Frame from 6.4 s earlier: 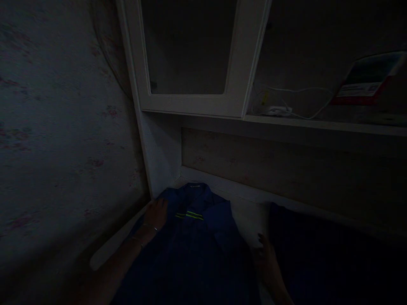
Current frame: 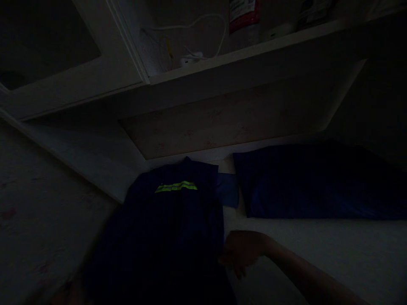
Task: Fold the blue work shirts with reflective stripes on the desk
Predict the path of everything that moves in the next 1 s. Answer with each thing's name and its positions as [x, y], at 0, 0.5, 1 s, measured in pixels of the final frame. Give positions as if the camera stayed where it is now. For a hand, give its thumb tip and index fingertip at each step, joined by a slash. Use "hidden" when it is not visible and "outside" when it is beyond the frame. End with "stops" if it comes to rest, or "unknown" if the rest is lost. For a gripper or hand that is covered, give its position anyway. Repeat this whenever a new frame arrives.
navy work shirt with reflective stripe: [162, 237] [166, 221] [173, 209]
right hand: [219, 261]/[234, 272] [214, 194]/[211, 192] [286, 180]/[285, 178]

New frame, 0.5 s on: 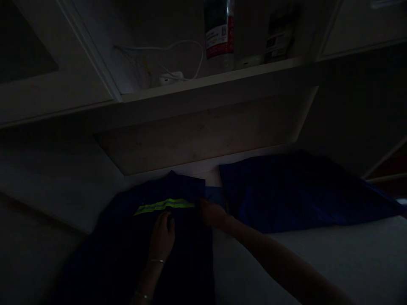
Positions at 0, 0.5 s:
navy work shirt with reflective stripe: [146, 250] [155, 233]
left hand: [173, 218]/[172, 212] [184, 204]/[180, 196]
right hand: [201, 212]/[198, 209] [269, 192]/[268, 190]

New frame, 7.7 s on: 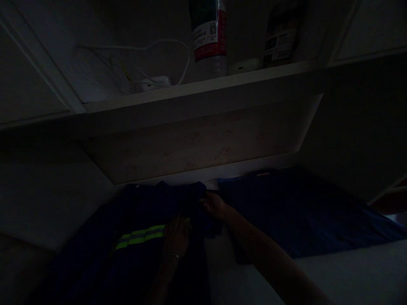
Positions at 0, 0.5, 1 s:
navy work shirt with wide reflective stripe: [134, 258] [138, 253] [141, 247]
left hand: [186, 223]/[184, 214] [186, 227]/[185, 221] [196, 208]/[193, 200]

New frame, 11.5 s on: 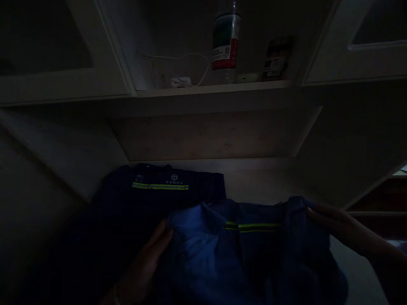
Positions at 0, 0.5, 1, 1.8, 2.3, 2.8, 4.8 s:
lighter blue work shirt with thin reflective stripe: [248, 254] [136, 224] [149, 237] [139, 247] [139, 247] [139, 247] [148, 230]
left hand: [169, 230]/[172, 219] [22, 152]/[25, 148] [87, 246]/[79, 239] [144, 224]/[149, 220] [165, 226]/[169, 227] [165, 225]/[169, 226] [131, 199]/[132, 197]

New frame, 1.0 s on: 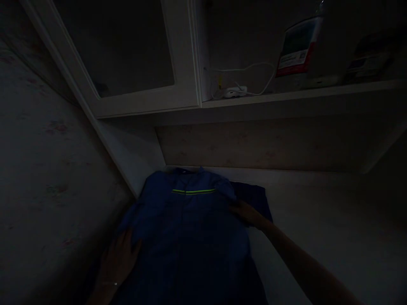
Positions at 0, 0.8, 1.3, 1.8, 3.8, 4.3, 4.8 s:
lighter blue work shirt with thin reflective stripe: [188, 241] [179, 250] [179, 250] [179, 250] [183, 234] [191, 225] [189, 232]
left hand: [140, 239]/[133, 230] [189, 228]/[192, 225] [206, 234]/[210, 236] [206, 233]/[209, 234] [172, 201]/[172, 198] [176, 178]/[178, 171] [203, 235]/[204, 225]

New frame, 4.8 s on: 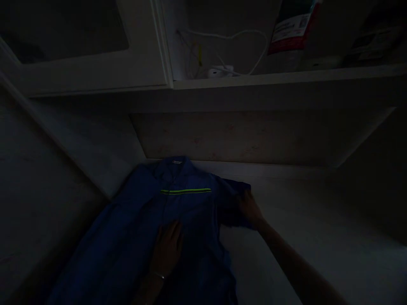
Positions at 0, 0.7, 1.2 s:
lighter blue work shirt with thin reflective stripe: [166, 234] [156, 255] [156, 255]

